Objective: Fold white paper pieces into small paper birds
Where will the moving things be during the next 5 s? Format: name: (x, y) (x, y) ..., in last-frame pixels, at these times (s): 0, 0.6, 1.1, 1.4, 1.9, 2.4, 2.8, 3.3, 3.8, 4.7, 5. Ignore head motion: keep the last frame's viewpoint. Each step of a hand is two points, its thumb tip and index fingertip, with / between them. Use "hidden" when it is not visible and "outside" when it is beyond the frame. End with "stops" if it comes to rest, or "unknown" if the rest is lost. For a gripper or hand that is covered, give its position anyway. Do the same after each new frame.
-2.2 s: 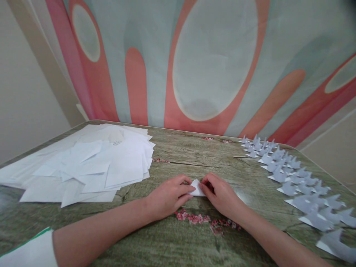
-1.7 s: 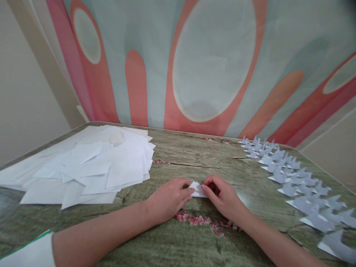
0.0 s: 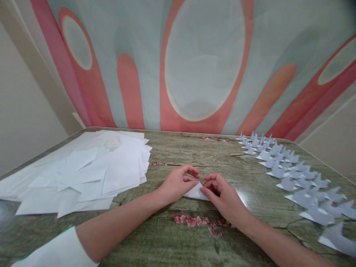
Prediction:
small folded white paper piece: (196, 193) (197, 193) (196, 193) (196, 192) (198, 190) (198, 190) (198, 191) (199, 186) (201, 186) (204, 181) (204, 180)
left hand: (199, 184)/(198, 176) (201, 186)/(198, 176) (201, 185)/(197, 176) (201, 185)/(197, 175) (200, 183)/(197, 174) (200, 183)/(196, 173) (201, 184)/(198, 174) (203, 189)/(200, 192) (203, 191)/(197, 197) (198, 184)/(192, 191) (200, 183)/(195, 191)
right hand: (203, 189)/(205, 182) (203, 188)/(205, 182) (203, 189)/(205, 182) (203, 189)/(205, 182) (206, 184)/(205, 186) (205, 184)/(205, 190) (205, 186)/(203, 191) (206, 185)/(206, 190) (207, 185)/(206, 190) (211, 178)/(210, 182) (211, 177)/(211, 181)

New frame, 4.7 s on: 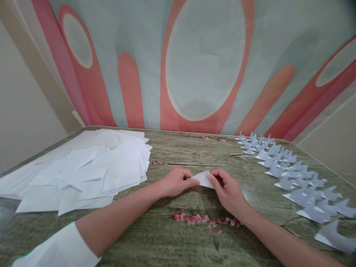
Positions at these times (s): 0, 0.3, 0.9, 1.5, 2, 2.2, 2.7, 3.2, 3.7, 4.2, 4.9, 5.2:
small folded white paper piece: (204, 179) (204, 179) (205, 179) (207, 184) (206, 182) (202, 177) (198, 173) (197, 173) (198, 168) (201, 164) (204, 172) (201, 172)
left hand: (198, 183)/(192, 190) (200, 181)/(195, 190) (199, 184)/(199, 188) (198, 184)/(199, 186) (197, 182)/(197, 184) (195, 178)/(194, 180) (193, 175)/(191, 179) (195, 180)/(194, 177) (193, 174)/(191, 167) (192, 169)/(191, 166) (193, 173)/(195, 171) (196, 176)/(197, 166)
right hand: (211, 177)/(210, 181) (211, 176)/(211, 180) (212, 177)/(211, 181) (204, 188)/(206, 190) (204, 185)/(209, 191) (207, 182)/(209, 186) (208, 180)/(210, 185) (207, 181)/(209, 186) (211, 175)/(212, 181) (215, 171)/(215, 176) (210, 180)/(211, 173) (208, 185)/(204, 176)

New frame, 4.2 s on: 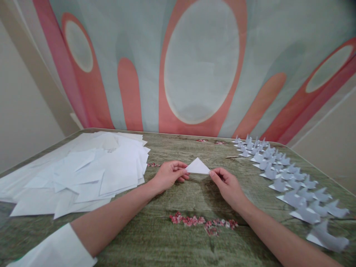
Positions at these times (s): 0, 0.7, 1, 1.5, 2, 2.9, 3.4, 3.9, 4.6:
small folded white paper piece: (197, 167) (201, 175) (198, 174) (195, 177) (196, 175) (196, 181) (194, 182) stops
left hand: (189, 171)/(188, 169) (190, 175)/(192, 174) (193, 178)/(194, 168) (189, 181)/(193, 181) (184, 179)/(189, 179) (193, 184)/(191, 188) (188, 187)/(190, 186) (191, 195)/(196, 193) (193, 189)/(191, 178)
right hand: (211, 173)/(211, 178) (206, 182)/(207, 176) (204, 187)/(200, 178) (203, 193)/(197, 175) (207, 185)/(198, 176) (204, 184)/(204, 189) (203, 187)/(204, 191) (200, 194)/(198, 195) (201, 185)/(204, 191)

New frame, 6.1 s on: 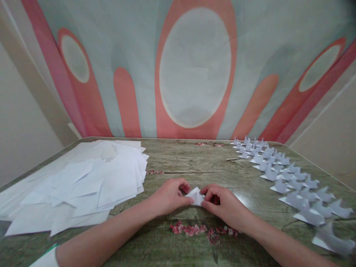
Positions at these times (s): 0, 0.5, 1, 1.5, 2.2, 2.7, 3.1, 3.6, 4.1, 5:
left hand: (194, 202)/(191, 194) (190, 191)/(189, 186) (193, 193)/(191, 178) (199, 193)/(198, 190) (197, 186)/(198, 194) (198, 189)/(199, 195) (196, 189)/(198, 195) (196, 191)/(200, 196) (195, 189)/(197, 195) (193, 186)/(194, 192)
right hand: (204, 203)/(208, 207) (203, 204)/(205, 207) (204, 206)/(198, 210) (200, 200)/(199, 204) (200, 195)/(202, 202) (200, 196)/(202, 204) (199, 196)/(203, 200) (197, 196)/(196, 202) (196, 197)/(201, 205) (196, 197)/(205, 204)

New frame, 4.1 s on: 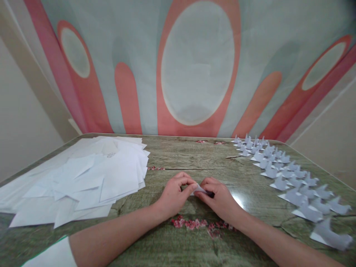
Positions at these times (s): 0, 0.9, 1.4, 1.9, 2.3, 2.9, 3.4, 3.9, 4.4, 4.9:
small folded white paper piece: (199, 189) (196, 188) (193, 184) (192, 183) (194, 188) (191, 188) (192, 185) (197, 181) stops
left hand: (196, 185)/(198, 190) (194, 182)/(195, 188) (190, 176)/(191, 181) (190, 175)/(191, 180) (193, 181)/(194, 186) (198, 194)/(197, 190) (197, 192)/(196, 186) (192, 184)/(190, 176) (191, 179)/(189, 176) (190, 178)/(186, 175)
right hand: (197, 192)/(201, 200) (196, 193)/(205, 200) (199, 189)/(205, 201) (198, 190)/(202, 202) (198, 190)/(199, 193) (199, 191)/(201, 197) (199, 188)/(201, 196) (204, 182)/(205, 189) stops

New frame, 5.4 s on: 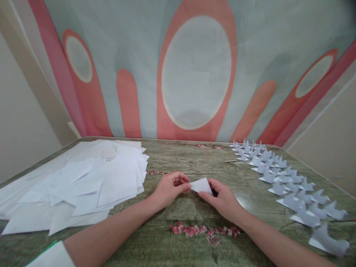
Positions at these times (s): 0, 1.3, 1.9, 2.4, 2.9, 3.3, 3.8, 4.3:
small folded white paper piece: (201, 185) (199, 181) (196, 183) (197, 186) (196, 188) (196, 189) (194, 193) (192, 198)
left hand: (193, 186)/(189, 183) (185, 178)/(186, 177) (192, 189)/(194, 175) (192, 194)/(197, 191) (186, 195)/(193, 196) (193, 201)/(192, 199) (190, 201)/(189, 204) (185, 195)/(187, 199)
right hand: (201, 193)/(200, 189) (208, 182)/(205, 179) (206, 188)/(202, 186) (207, 190)/(198, 187) (207, 189)/(200, 186) (206, 190)/(198, 187) (206, 200)/(197, 196) (201, 204)/(199, 211)

